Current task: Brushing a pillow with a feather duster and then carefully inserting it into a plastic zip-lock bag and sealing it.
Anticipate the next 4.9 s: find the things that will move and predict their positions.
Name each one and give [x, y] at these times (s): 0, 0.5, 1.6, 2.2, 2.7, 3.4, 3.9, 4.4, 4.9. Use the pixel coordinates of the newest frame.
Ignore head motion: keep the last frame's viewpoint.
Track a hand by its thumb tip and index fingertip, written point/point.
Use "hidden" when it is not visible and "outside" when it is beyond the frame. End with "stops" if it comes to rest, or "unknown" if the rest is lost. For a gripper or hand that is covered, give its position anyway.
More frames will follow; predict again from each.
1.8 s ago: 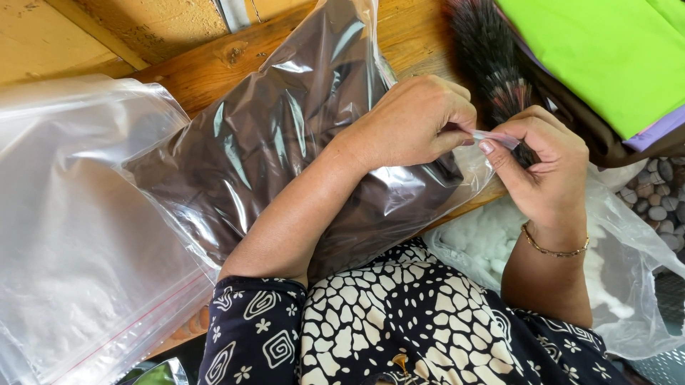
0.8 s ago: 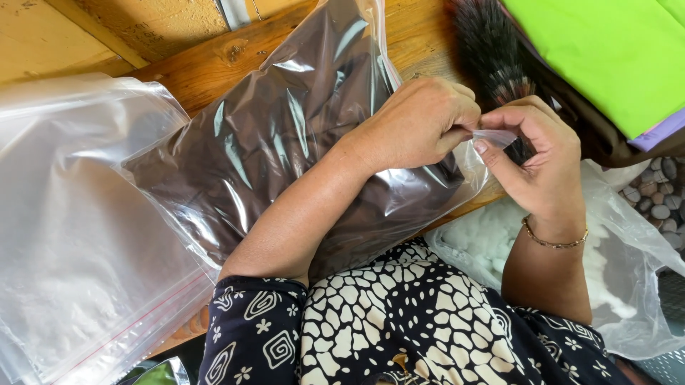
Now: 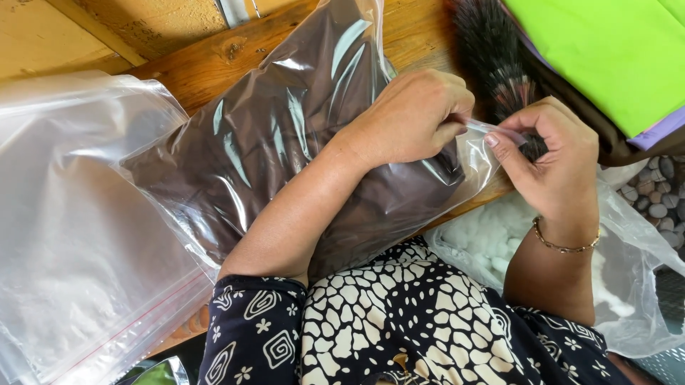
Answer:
left hand: [453, 123]/[452, 129] [452, 125]/[450, 130] [438, 116]/[442, 128] [435, 110]/[440, 123] [442, 112]/[437, 124] [425, 103]/[428, 113] [407, 100]/[417, 108] [394, 75]/[400, 90] [400, 79]/[405, 96]
right hand: [490, 132]/[501, 134] [496, 137]/[512, 150] [494, 133]/[492, 134] [487, 126]/[486, 132] [473, 124]/[478, 130] [471, 113]/[472, 117] [463, 120]/[468, 89] [463, 107]/[464, 112] [446, 101]/[445, 98]

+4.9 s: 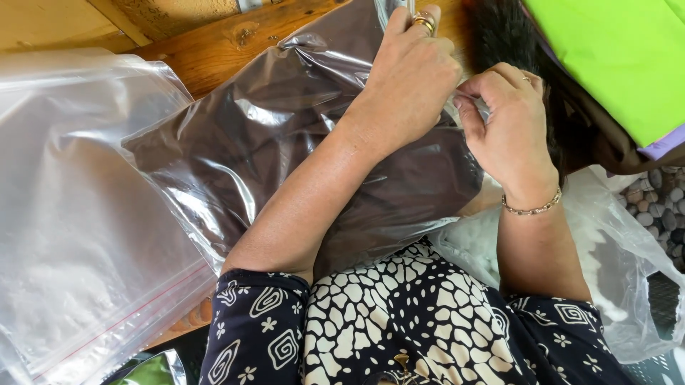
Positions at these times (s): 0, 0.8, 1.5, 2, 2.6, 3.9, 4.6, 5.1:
left hand: [419, 77]/[423, 95] [412, 70]/[423, 93] [414, 55]/[420, 78] [421, 57]/[425, 80] [410, 58]/[415, 76] [435, 41]/[429, 37] outside/[382, 28] [419, 26]/[408, 27]
right hand: [464, 102]/[464, 99] [460, 92]/[459, 95] [449, 81]/[450, 86] [444, 95]/[447, 81] [428, 95]/[439, 74] [436, 68]/[442, 75] [440, 41]/[464, 70] [472, 130]/[475, 137]

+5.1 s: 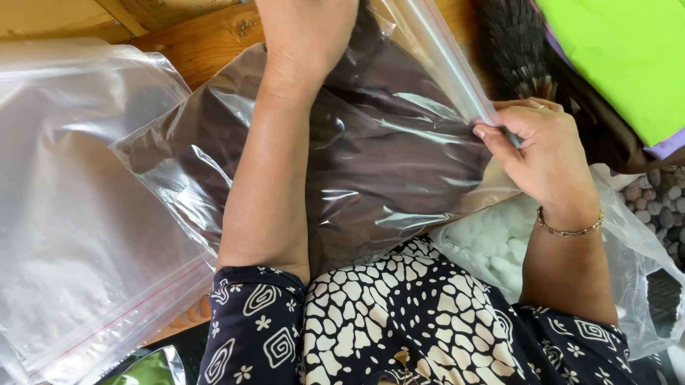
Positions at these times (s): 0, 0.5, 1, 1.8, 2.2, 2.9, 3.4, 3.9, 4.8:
left hand: [429, 19]/[418, 20] [449, 90]/[489, 80] [447, 77]/[449, 91] [443, 82]/[444, 98] [447, 94]/[447, 99] [433, 87]/[444, 101] [431, 87]/[471, 76] [433, 86]/[465, 72] [442, 86]/[464, 80]
right hand: [479, 128]/[482, 134] [491, 120]/[495, 115] [481, 115]/[491, 102] [481, 103]/[485, 109] [472, 101]/[479, 105] [473, 97]/[480, 110] [462, 101]/[469, 106] [488, 122]/[497, 132] [531, 188]/[531, 198]

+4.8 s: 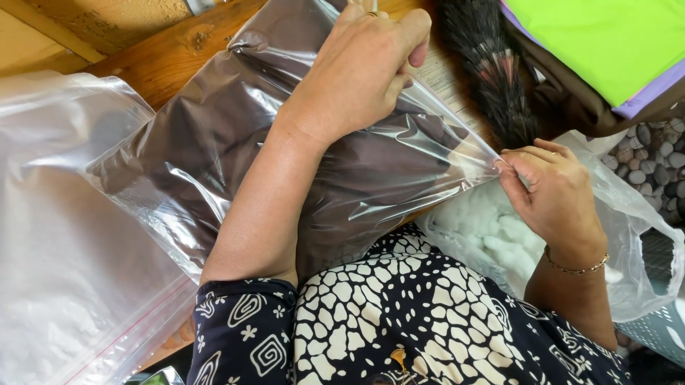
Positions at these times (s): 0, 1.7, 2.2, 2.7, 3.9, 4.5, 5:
brown pillow in clear zip-lock bag: [292, 150] hidden hidden [327, 141] [321, 138] [325, 131] [322, 131]

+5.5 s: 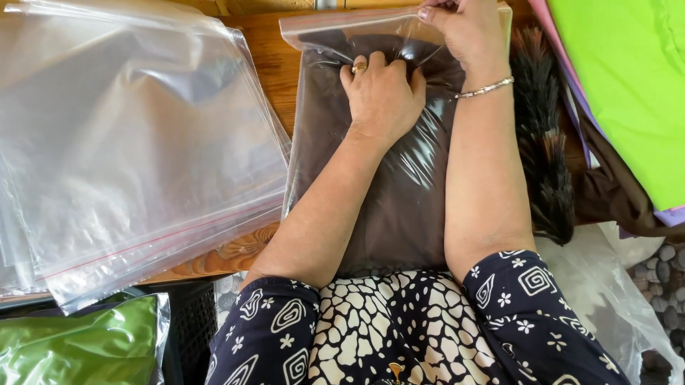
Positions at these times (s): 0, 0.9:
left hand: [416, 71]/[403, 85] [407, 55]/[399, 76]
right hand: [421, 11]/[426, 9] [418, 26]/[420, 22]

